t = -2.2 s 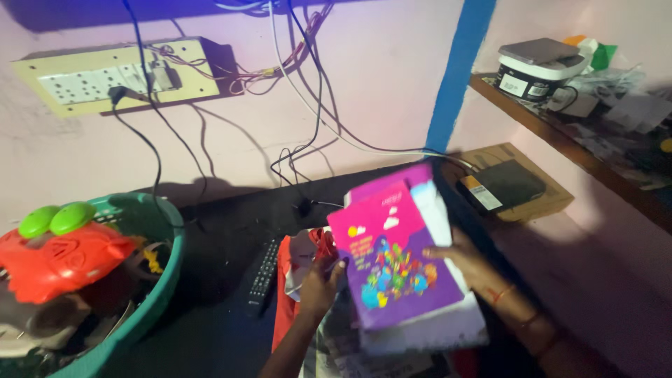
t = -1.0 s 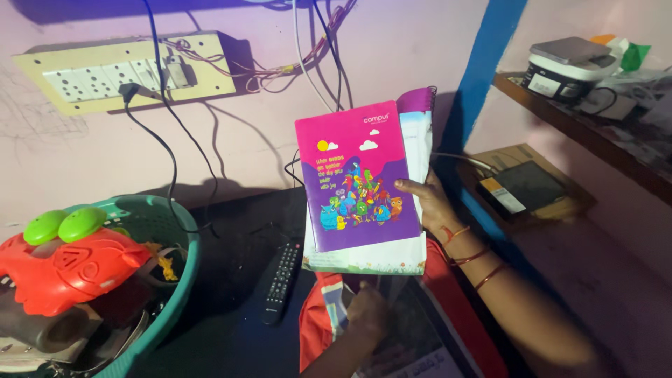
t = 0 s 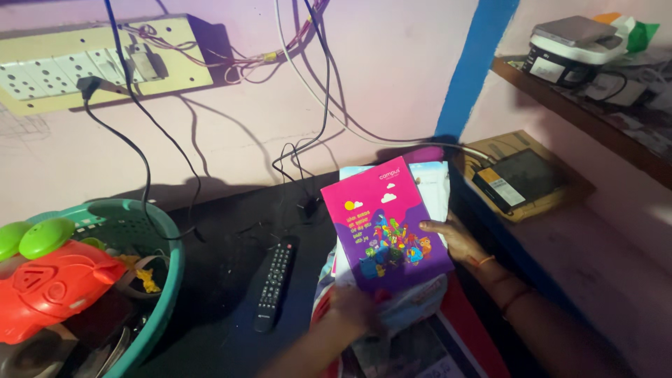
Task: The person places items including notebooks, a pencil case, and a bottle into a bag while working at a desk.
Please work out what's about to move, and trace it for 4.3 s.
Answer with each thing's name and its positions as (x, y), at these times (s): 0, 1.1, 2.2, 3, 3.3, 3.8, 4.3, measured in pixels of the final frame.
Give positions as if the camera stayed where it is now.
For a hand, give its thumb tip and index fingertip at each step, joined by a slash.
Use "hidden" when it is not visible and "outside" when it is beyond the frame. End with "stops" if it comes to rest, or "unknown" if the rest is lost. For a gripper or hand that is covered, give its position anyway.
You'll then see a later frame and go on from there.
stack of notebooks with pink and purple cover: (388, 226) (392, 219) (384, 225) (384, 217) (374, 218) stops
red and blue printed tote bag: (410, 336) (395, 328) (397, 328) (395, 302) (390, 305) (393, 308) (391, 310)
left hand: (387, 335)/(374, 304) (323, 271)/(316, 271) (315, 249)/(311, 237) (307, 210)/(331, 208) (300, 211)/(318, 207) (332, 219)/(335, 211) (335, 224)/(333, 213)
right hand: (422, 226)/(417, 208) (427, 227)/(420, 210) (426, 240)/(415, 213) (424, 242)/(415, 230) (420, 256)/(409, 247) (414, 257)/(414, 248) (435, 255)/(439, 249)

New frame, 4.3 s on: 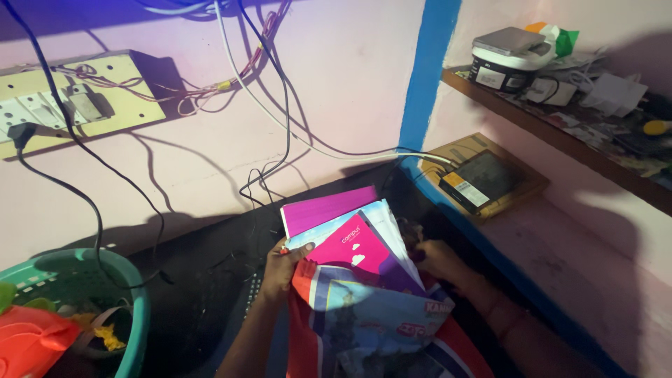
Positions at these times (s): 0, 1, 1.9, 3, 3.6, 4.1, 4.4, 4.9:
stack of notebooks with pink and purple cover: (346, 237) (340, 212) (325, 212) (329, 235) (363, 207) (329, 235) (309, 227) hidden
red and blue printed tote bag: (376, 325) (376, 311) (354, 319) (365, 337) (361, 342) (364, 342) (362, 315) (368, 310)
left hand: (310, 246)/(307, 235) (293, 234)/(290, 220) (266, 228)/(261, 216) (303, 261)/(292, 255) (264, 246)/(274, 251) (270, 246)/(280, 253) (224, 236)/(242, 241) (121, 226)/(183, 234)
right hand: (412, 263)/(415, 257) (426, 199)/(427, 202) (435, 169)/(439, 172) (356, 240)/(369, 218) (411, 193)/(407, 186) (402, 229)/(415, 202) (424, 176)/(441, 194) (467, 133)/(470, 148)

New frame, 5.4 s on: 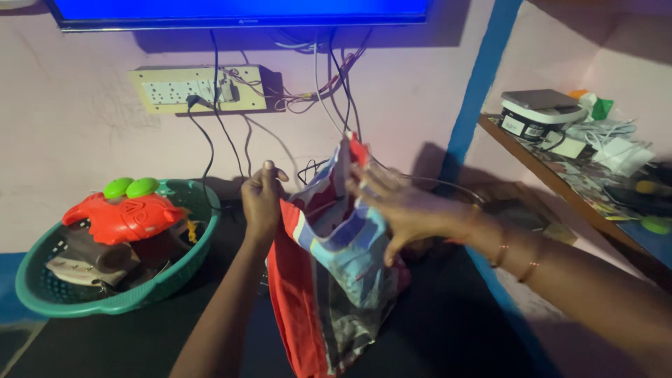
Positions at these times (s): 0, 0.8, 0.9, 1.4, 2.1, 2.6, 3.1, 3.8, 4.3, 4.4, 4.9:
red and blue printed tote bag: (336, 273) (348, 292) (360, 281) (317, 230) (301, 184) (251, 161) (162, 226) (136, 250) (139, 254) (156, 255) (156, 255)
red plastic toy with green wheels: (126, 213) (126, 213) (126, 213) (126, 213) (141, 209) outside outside (130, 204) (119, 209) stops
pink cartoon-print zip case: hidden hidden hidden hidden hidden (230, 252) (230, 252) (230, 252) (230, 252) (230, 252) (340, 261)
left hand: (268, 163)/(285, 182) (254, 213)/(274, 225) (214, 246)/(234, 241) (188, 290)/(189, 281) (168, 223)/(158, 193) (8, 187)/outside outside (146, 234)/(140, 196) (154, 244)/(125, 195) (150, 235)/(124, 189) (304, 284)/(294, 265)
right hand: (388, 263)/(349, 181) (339, 235)/(337, 236) (352, 241)/(357, 230) (304, 173)/(311, 165) (285, 132)/(328, 117) (194, 68)/(225, 62) (197, 213)/(196, 218) (142, 233)/(147, 199) (214, 265)/(225, 229) (249, 266)/(262, 236) (384, 268)/(401, 257)

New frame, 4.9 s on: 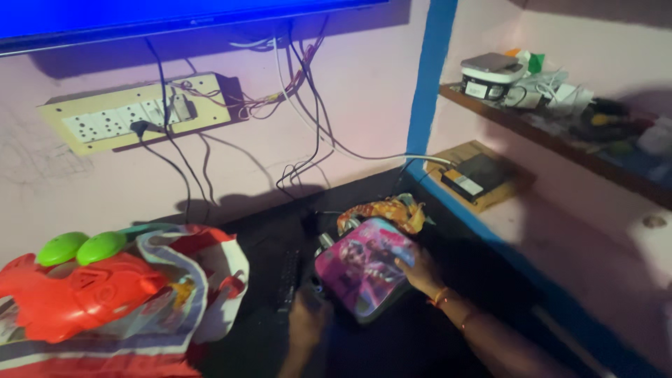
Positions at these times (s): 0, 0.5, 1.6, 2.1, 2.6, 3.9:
red plastic toy with green wheels: (76, 292) (76, 292) (93, 274) (65, 274) outside hidden
pink cartoon-print zip case: (368, 268) (386, 263) (298, 206) (181, 199) (8, 313) hidden
left hand: (326, 303)/(308, 286) (344, 292)/(336, 290) (116, 301)/(68, 277) (131, 284)/(64, 250) outside (391, 307)/(379, 270)
right hand: (396, 260)/(407, 244) (414, 264)/(417, 262) (345, 177)/(335, 181) (297, 165)/(291, 169) (157, 278)/(158, 290) (455, 311)/(461, 287)

